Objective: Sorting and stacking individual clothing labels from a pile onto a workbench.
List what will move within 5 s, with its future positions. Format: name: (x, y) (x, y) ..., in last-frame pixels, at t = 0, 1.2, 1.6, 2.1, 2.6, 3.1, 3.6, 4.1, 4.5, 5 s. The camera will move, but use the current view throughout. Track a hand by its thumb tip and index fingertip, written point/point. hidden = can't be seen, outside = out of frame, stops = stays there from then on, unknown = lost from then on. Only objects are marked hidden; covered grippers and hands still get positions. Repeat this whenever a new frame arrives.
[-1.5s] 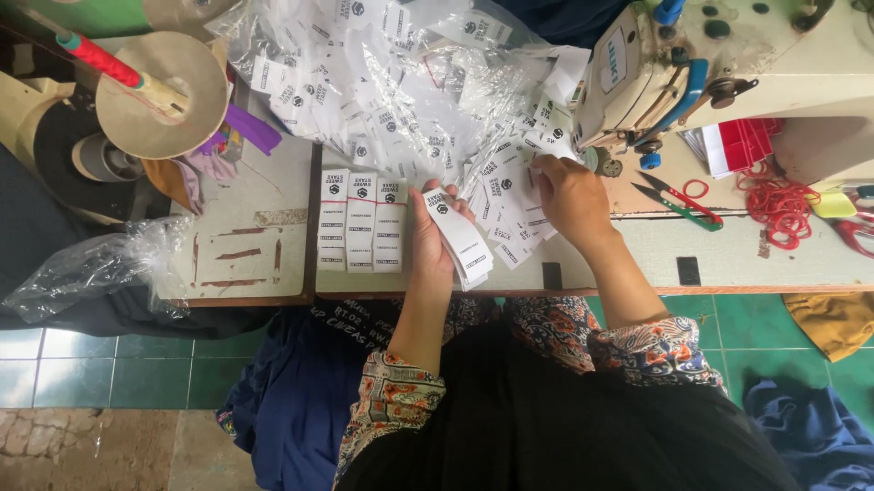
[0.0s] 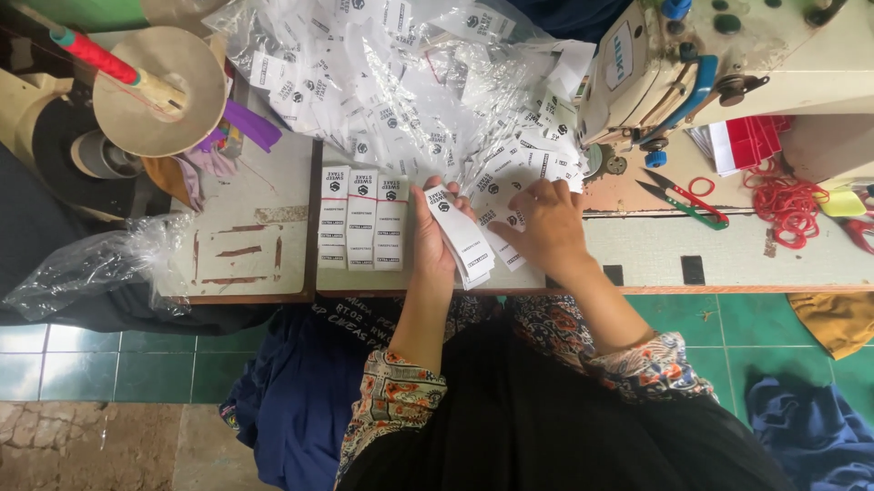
white clothing label: (516, 218) (463, 235) (462, 237) hidden hidden hidden hidden hidden hidden hidden
white clothing label: hidden hidden hidden (520, 224) (513, 223) (464, 234) hidden hidden hidden hidden
left hand: (414, 189)/(437, 180) (417, 191)/(444, 181) (416, 188)/(442, 175) (422, 190)/(442, 182) (424, 187)/(442, 183) (421, 182)/(459, 180) (427, 189)/(438, 178) stops
right hand: (500, 227)/(514, 210) (449, 207)/(458, 220) (447, 200)/(443, 191) (529, 214)/(525, 193) (523, 216)/(520, 210) (454, 194)/(437, 200) (510, 169)/(514, 160) (499, 206)/(510, 194) (499, 209)/(508, 196) (502, 203)/(503, 203)

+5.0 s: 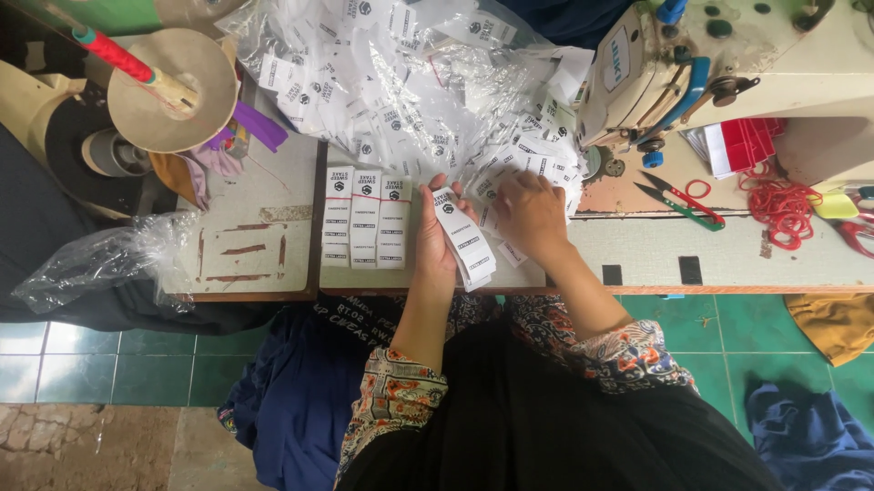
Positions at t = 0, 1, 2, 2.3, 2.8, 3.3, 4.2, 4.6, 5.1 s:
white clothing label: hidden (504, 175) (462, 232) hidden hidden hidden hidden hidden hidden
white clothing label: hidden hidden hidden hidden hidden hidden (497, 210) (467, 203) hidden
right hand: (503, 203)/(504, 203) (506, 177)/(512, 147) (465, 206)/(476, 190) (517, 205)/(498, 200) (522, 197)/(497, 200) (520, 201)/(496, 207) (515, 201)/(496, 210) (484, 216)/(475, 199) (485, 195)/(489, 185)

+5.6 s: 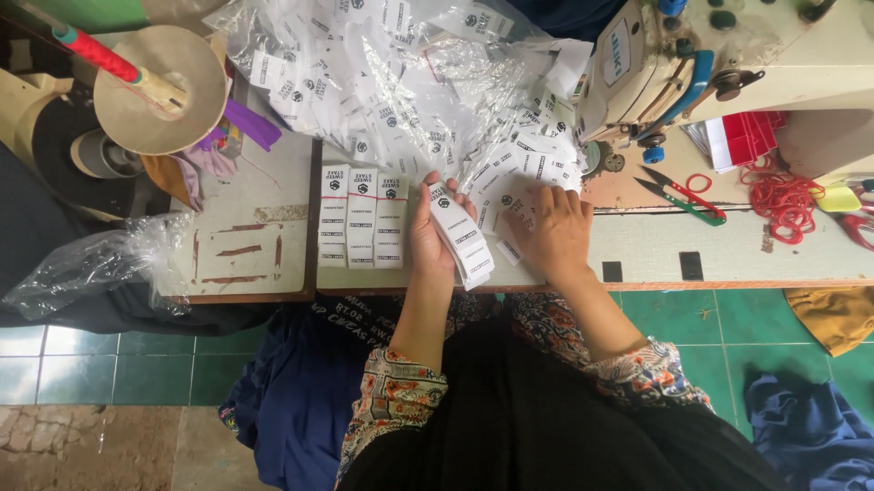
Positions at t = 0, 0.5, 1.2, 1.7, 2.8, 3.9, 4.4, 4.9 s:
white clothing label: hidden hidden hidden (506, 181) (463, 214) hidden hidden hidden
left hand: (422, 185)/(435, 176) (427, 187)/(437, 179) (428, 187)/(439, 179) (428, 187)/(440, 178) (447, 190)/(443, 174) (417, 193)/(437, 174) (423, 186)/(435, 176) (418, 185)/(428, 173)
right hand: (516, 214)/(531, 195) (518, 223)/(531, 207) (513, 204)/(515, 185) (506, 191)/(509, 172) (471, 165)/(467, 164) (461, 222)/(465, 231) (460, 232)/(473, 207) (468, 227)/(472, 207)

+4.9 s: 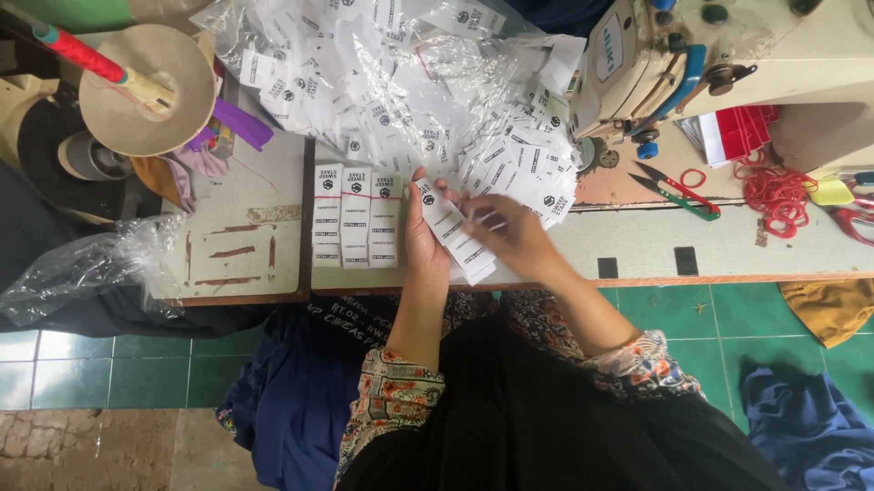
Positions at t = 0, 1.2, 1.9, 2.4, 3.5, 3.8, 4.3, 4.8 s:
white clothing label: hidden (509, 207) (494, 191) (455, 234) hidden hidden hidden hidden
white clothing label: hidden hidden hidden hidden hidden (518, 185) (510, 174) (461, 229)
left hand: (410, 184)/(421, 171) (418, 185)/(430, 173) (413, 183)/(439, 172) (414, 171)/(453, 164) (420, 185)/(434, 173) (420, 186)/(435, 174) (422, 183)/(438, 173) (424, 183)/(458, 182)
right hand: (461, 226)/(465, 205) (541, 208)/(546, 202) (515, 161)/(496, 164) (432, 188)/(422, 193) (515, 240)/(517, 236) (535, 197)/(535, 174) (542, 171)/(533, 164) (469, 190)/(441, 193)

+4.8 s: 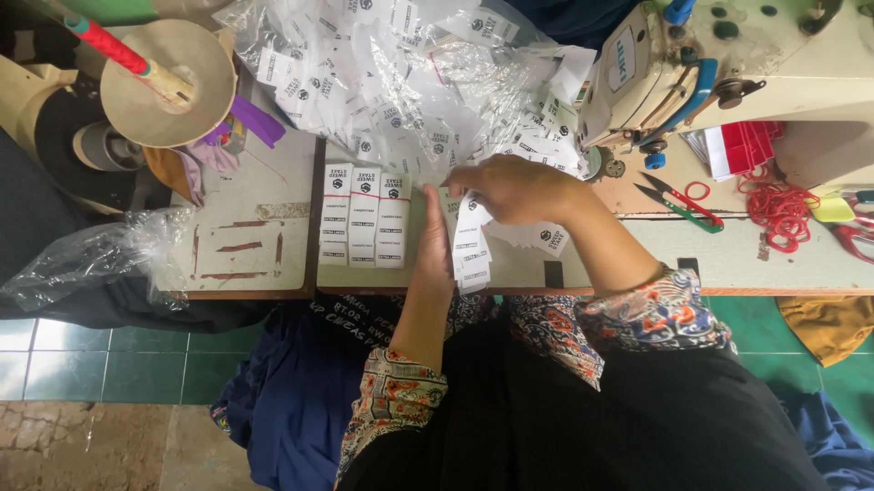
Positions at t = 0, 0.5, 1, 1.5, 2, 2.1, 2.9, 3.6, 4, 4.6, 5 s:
stack of white clothing labels: (468, 243) (468, 243) (467, 242) (457, 230) (447, 218) (449, 218) (455, 229) (458, 229) (466, 236) (470, 239) (477, 242)
white clothing label: hidden hidden hidden hidden hidden hidden hidden (536, 217) (479, 195) (471, 240) hidden
left hand: (434, 186)/(466, 187) (455, 186)/(460, 191) (451, 192)/(460, 181) (408, 187)/(434, 175) (404, 185)/(424, 174) (404, 186)/(427, 171) (423, 186)/(428, 169) (424, 184)/(445, 168) (440, 186)/(458, 176) (454, 190)/(467, 185) (488, 198)/(471, 170)
right hand: (480, 193)/(451, 195) (475, 185)/(462, 153) (502, 156)/(492, 135) (452, 195)/(462, 158) (447, 257)/(446, 188) (457, 244)/(452, 197) (541, 223)/(546, 206) (564, 209)/(558, 203) (486, 172)/(463, 168) (466, 188)/(454, 181) (464, 172)/(462, 187)

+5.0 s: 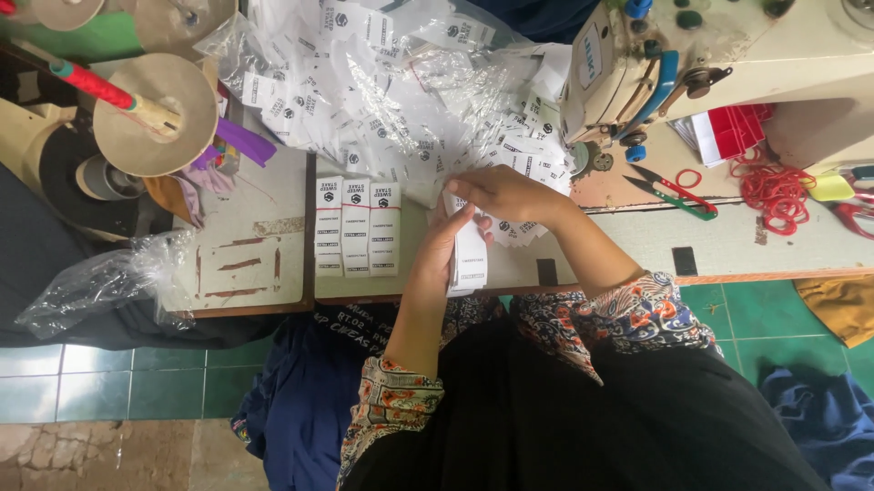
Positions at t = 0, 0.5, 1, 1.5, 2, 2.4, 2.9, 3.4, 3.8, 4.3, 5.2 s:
stack of white clothing labels: (468, 244) (476, 248) (486, 233) (525, 235) (523, 245) (514, 250) (478, 254) (486, 269) (479, 264) (477, 255) (459, 232)
red rubber band: hidden hidden hidden hidden (696, 185) (564, 216) (512, 242) (518, 231) (498, 237) (490, 235) (460, 213)
left hand: (477, 200)/(461, 173) (493, 214)/(477, 192) (499, 205)/(490, 189) (539, 215)/(531, 213) (522, 219)/(525, 220) (510, 225)/(516, 226) (473, 234)/(486, 232) (484, 244)/(492, 239) (498, 242)/(499, 230) (493, 240)/(480, 210) (460, 215)/(451, 198)
right hand: (447, 177)/(450, 191) (465, 185)/(461, 198) (493, 194)/(476, 166) (559, 212)/(546, 179) (692, 186)/(684, 180) (572, 218)/(557, 210) (547, 217)/(542, 227) (509, 230)/(500, 200) (497, 243)/(488, 211) (509, 240)/(487, 212) (465, 209)/(465, 204)

